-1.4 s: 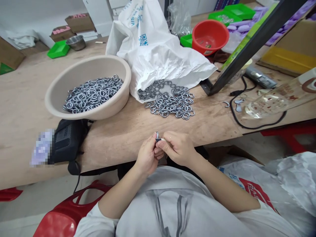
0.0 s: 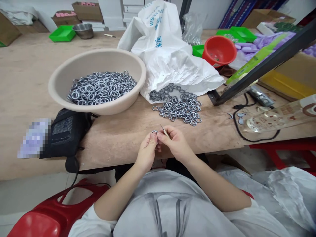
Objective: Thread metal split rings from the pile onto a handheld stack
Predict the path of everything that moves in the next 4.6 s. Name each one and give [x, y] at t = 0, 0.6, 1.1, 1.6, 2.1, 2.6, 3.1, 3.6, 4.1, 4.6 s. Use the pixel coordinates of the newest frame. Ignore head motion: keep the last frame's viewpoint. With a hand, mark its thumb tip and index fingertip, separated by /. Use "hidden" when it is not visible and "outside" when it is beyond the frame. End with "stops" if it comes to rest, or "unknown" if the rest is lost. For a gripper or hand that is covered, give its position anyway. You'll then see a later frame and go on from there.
small knife with pale handle: [164, 131] [170, 142] [156, 110] [163, 130] [180, 129] [172, 144] [163, 146] [168, 113] [165, 109] [180, 126]
small bunch of metal rings: [155, 134] [166, 139] [162, 149] [154, 145] [169, 144] [170, 142] [161, 144] [154, 149] [146, 144] [172, 128]
left hand: [155, 132]/[159, 139] [168, 133]/[164, 149] [166, 144]/[168, 143] [154, 133]/[161, 143] [174, 135]/[171, 148] [174, 133]/[169, 146] [162, 134]/[162, 149] [156, 137]/[155, 152] [149, 131]/[149, 137] [172, 130]/[171, 134]
right hand: [157, 134]/[159, 135] [169, 146]/[175, 153] [153, 114]/[157, 111] [156, 131]/[155, 136] [176, 131]/[172, 138] [171, 146]/[176, 150] [162, 148]/[170, 152] [162, 115]/[168, 123] [162, 111]/[165, 114] [175, 129]/[172, 131]

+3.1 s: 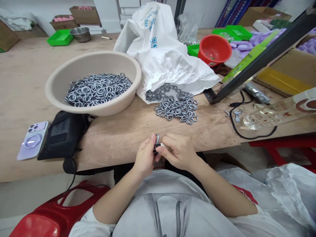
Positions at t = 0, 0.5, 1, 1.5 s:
small knife with pale handle: [159, 145] [164, 113] [161, 109] [176, 125]
small bunch of metal rings: [157, 143] [149, 148] [142, 143] [168, 127]
left hand: [157, 133]/[157, 148] [151, 136]/[150, 151] [144, 130]/[145, 137] [168, 130]/[167, 134]
right hand: [157, 147]/[166, 151] [158, 114]/[164, 123] [158, 110]/[162, 114] [171, 128]/[169, 130]

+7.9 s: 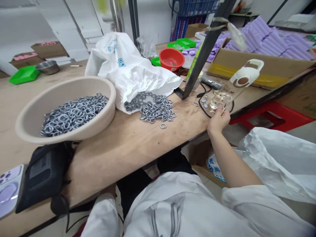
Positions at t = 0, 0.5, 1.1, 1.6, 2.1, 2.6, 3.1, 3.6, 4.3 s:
small knife with pale handle: [223, 111] [221, 107] [215, 114] [165, 124] [169, 133] [175, 147] [169, 158] [223, 118] [240, 122]
small bunch of metal rings: hidden hidden hidden hidden [169, 134] [167, 148] [168, 157] [132, 144] [133, 145]
right hand: [223, 106]/[215, 111] [217, 106]/[212, 113] [212, 109]/[209, 116] [161, 130]/[162, 129] [171, 138]/[164, 133] [176, 151]/[171, 153] [169, 160]/[174, 163] [225, 121]/[215, 130] [247, 126]/[231, 133]

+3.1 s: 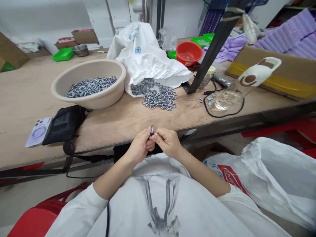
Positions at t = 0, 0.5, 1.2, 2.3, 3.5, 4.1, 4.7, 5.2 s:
small knife with pale handle: [154, 134] [212, 110] [227, 115] [171, 105] [150, 103] [144, 116] [141, 123] [132, 121]
small bunch of metal rings: [152, 130] [128, 118] [129, 119] [129, 123] hidden [138, 125] [138, 121] [114, 124]
loose pile of metal rings: [160, 99] [160, 99] [160, 99] [160, 99] [148, 111] [143, 104] stops
left hand: [154, 129]/[150, 141] [129, 114]/[127, 121] [130, 116]/[129, 122] [132, 120]/[132, 119] [139, 115]/[140, 110] [139, 117]/[142, 123] [138, 117]/[139, 126] [116, 124]/[118, 120]
right hand: [152, 134]/[158, 140] [212, 111]/[204, 121] [230, 118]/[218, 126] [166, 107]/[168, 103] [144, 106]/[145, 107] [136, 118]/[139, 118] [138, 123]/[144, 129] [131, 124]/[132, 120]

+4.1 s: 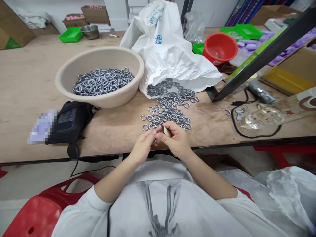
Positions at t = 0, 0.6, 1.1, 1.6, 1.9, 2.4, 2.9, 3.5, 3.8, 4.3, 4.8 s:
small knife with pale handle: [165, 130] [159, 138] [144, 126] [156, 126] [158, 131] [152, 136] [150, 132] [143, 119] [151, 134] [149, 138] [157, 118]
small bunch of metal rings: [156, 139] [156, 135] [126, 134] [146, 133] [151, 131] [148, 139] [146, 148] [130, 140] [144, 139] [144, 141] [149, 152]
left hand: [158, 131]/[160, 137] [158, 131]/[156, 140] [129, 134]/[131, 128] [149, 129]/[150, 126] [150, 130]/[151, 137] [150, 132]/[148, 141] [150, 142]/[147, 154] [129, 127]/[134, 132] [145, 129]/[147, 138] [145, 129]/[146, 142] [149, 138]/[148, 152]
right hand: [156, 134]/[157, 131] [157, 139]/[161, 144] [143, 131]/[145, 125] [146, 124]/[152, 129] [148, 134]/[148, 129] [151, 139]/[157, 146] [149, 132]/[155, 140] [137, 123]/[140, 127] [144, 137]/[145, 132] [148, 138]/[154, 145] [153, 122]/[157, 130]

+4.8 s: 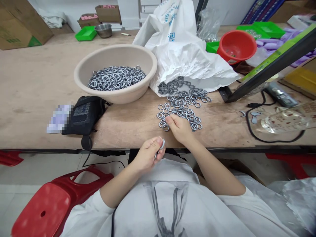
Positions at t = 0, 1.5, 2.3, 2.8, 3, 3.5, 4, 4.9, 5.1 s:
small knife with pale handle: [168, 115] [167, 124] [162, 129] [166, 116] [167, 126] [166, 133] [158, 135] [159, 101] [167, 100]
small bunch of metal rings: [160, 147] [156, 141] [152, 143] [146, 136] [156, 139] [156, 137] [154, 138] hidden hidden
left hand: [162, 133]/[159, 147] [162, 131]/[158, 140] [159, 133]/[155, 140] [148, 127]/[150, 129] [156, 123]/[159, 131] [159, 125]/[157, 136] [157, 127]/[154, 137] [127, 66]/[122, 76] unknown
right hand: [165, 119]/[167, 128] [161, 127]/[159, 132] [155, 133]/[156, 131] [158, 121]/[162, 124] [158, 125]/[161, 127] [169, 134]/[166, 141] [158, 135]/[160, 142] [158, 106]/[160, 104] [161, 103]/[163, 108]

